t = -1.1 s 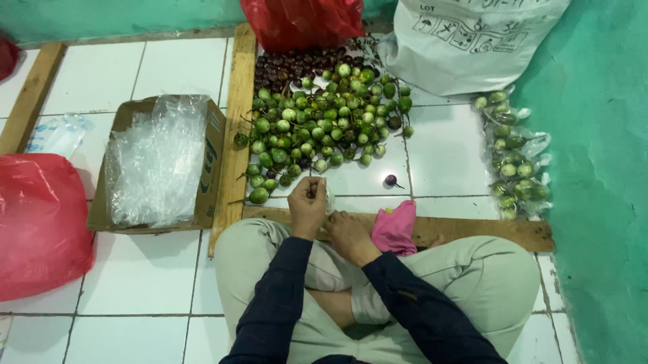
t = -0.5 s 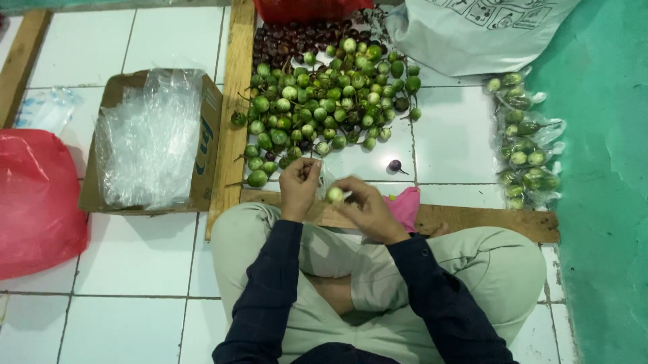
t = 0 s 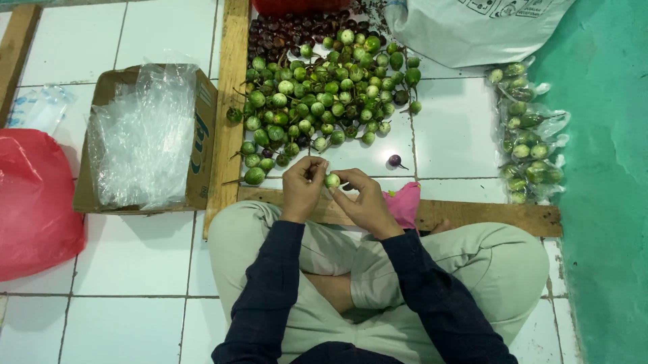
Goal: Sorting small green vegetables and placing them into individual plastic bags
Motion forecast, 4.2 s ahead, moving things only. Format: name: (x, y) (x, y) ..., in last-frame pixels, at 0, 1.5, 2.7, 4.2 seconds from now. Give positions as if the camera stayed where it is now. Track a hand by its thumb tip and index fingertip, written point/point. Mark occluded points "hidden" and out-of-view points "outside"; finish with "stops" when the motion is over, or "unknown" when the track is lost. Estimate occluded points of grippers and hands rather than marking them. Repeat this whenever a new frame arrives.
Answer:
small pale green round eggplant: (332, 181) (346, 180) (356, 188) hidden
small clear plastic bag of green eggplants: (326, 186) (345, 183) (355, 186) (350, 184)
left hand: (323, 164)/(326, 165) (336, 177)/(339, 174) (344, 184)/(349, 177) (371, 192)/(374, 176)
right hand: (328, 189)/(329, 174) (353, 178)/(352, 164) (366, 189)/(360, 181) (355, 174)/(348, 175)

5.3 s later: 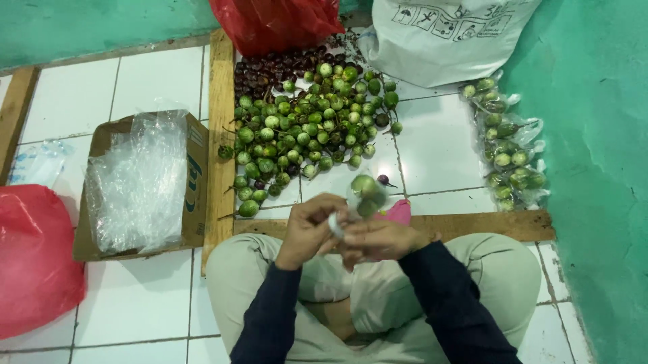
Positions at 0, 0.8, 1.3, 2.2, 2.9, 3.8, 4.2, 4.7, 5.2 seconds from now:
small clear plastic bag of green eggplants: (363, 198) (335, 215) (336, 211) (329, 207) (326, 214) (372, 199) (471, 183) (482, 199) (481, 197)
left hand: (346, 215)/(349, 207) (333, 211)/(336, 204) (332, 210)/(335, 204) (327, 203)/(327, 209) (327, 204)/(329, 213) (362, 179)/(368, 180) (478, 189)/(466, 177) (470, 197)/(458, 192) (479, 203)/(476, 198)
right hand: (345, 240)/(341, 248) (335, 211)/(332, 202) (336, 218)/(335, 186) (334, 205)/(332, 205) (334, 213)/(334, 215) (370, 219)/(375, 191) (466, 176)/(471, 170) (479, 206)/(482, 207) (491, 199)/(495, 211)

